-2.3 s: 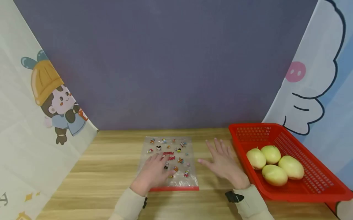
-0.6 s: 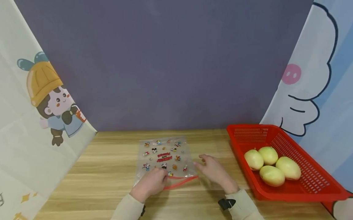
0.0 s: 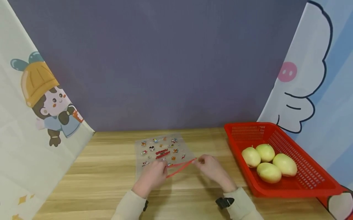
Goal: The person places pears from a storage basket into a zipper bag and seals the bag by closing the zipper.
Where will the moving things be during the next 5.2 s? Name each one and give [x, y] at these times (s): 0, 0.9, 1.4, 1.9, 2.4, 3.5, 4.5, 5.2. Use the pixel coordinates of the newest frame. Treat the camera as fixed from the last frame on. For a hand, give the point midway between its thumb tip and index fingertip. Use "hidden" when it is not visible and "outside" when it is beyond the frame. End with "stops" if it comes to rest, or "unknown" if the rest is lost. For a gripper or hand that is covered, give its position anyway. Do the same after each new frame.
clear zipper bag with red seal: [164, 158] [163, 156] [166, 152] [166, 152] [168, 155] [174, 154] [175, 150] [174, 151]
left hand: [167, 172] [170, 169] [174, 164] [178, 160] [180, 158] [171, 145] [166, 143] [159, 141]
right hand: [196, 164] [186, 163] [185, 160] [183, 155] [185, 154] [193, 151] [197, 148] [202, 146]

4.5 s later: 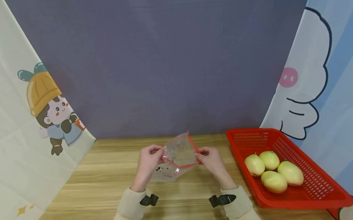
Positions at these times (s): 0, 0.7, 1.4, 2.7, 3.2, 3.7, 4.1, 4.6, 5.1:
clear zipper bag with red seal: [175, 158] [174, 158] [174, 158] [175, 160] [174, 160] [174, 159] [174, 159] [174, 159] [168, 167]
left hand: [166, 150] [159, 148] [162, 148] [166, 148] [165, 147] [165, 147] [165, 147] [165, 147] [160, 153]
right hand: [197, 155] [202, 153] [204, 151] [195, 149] [194, 148] [200, 149] [208, 147] [218, 147] [231, 149]

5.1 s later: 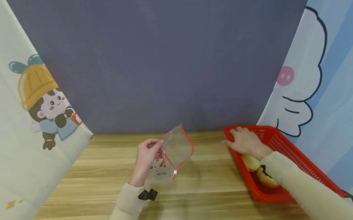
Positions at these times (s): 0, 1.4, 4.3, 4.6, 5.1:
clear zipper bag with red seal: [172, 156] [164, 164] stops
pale yellow pear: [264, 144] [264, 144] [263, 162] [261, 158] [256, 152]
left hand: [163, 143] [156, 149] stops
right hand: [229, 138] [249, 148] [259, 158] [259, 153] [256, 147]

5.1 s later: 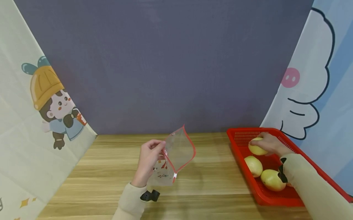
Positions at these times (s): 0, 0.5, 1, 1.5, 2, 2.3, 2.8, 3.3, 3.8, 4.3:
pale yellow pear: [258, 146] [254, 143] [252, 142] [248, 139] [240, 139] [235, 139] [230, 138] [222, 134] [216, 132] [209, 134]
right hand: [257, 142] [253, 139] [252, 136] [247, 134] [239, 132] [234, 133] [229, 132] [221, 128] [215, 126] [207, 127]

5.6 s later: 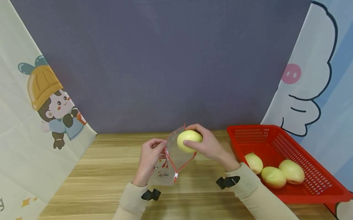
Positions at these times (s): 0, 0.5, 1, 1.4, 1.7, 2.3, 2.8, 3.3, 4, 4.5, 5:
pale yellow pear: [189, 141] [188, 144] [186, 149] [186, 149] [181, 158] [172, 171] stops
right hand: [186, 137] [184, 141] [181, 148] [180, 149] [181, 146] [185, 144] [192, 146] [202, 148] [219, 146] [232, 144] [241, 145]

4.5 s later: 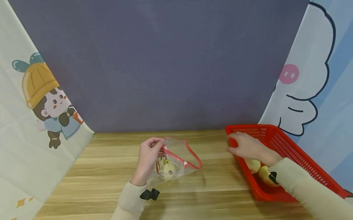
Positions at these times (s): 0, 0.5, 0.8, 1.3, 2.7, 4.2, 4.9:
pale yellow pear: [253, 165] [253, 165] [253, 165] [253, 165] [254, 158] [255, 143] [253, 141]
right hand: [230, 143] [239, 144] [242, 148] [245, 153] [246, 162] [245, 146] [241, 142]

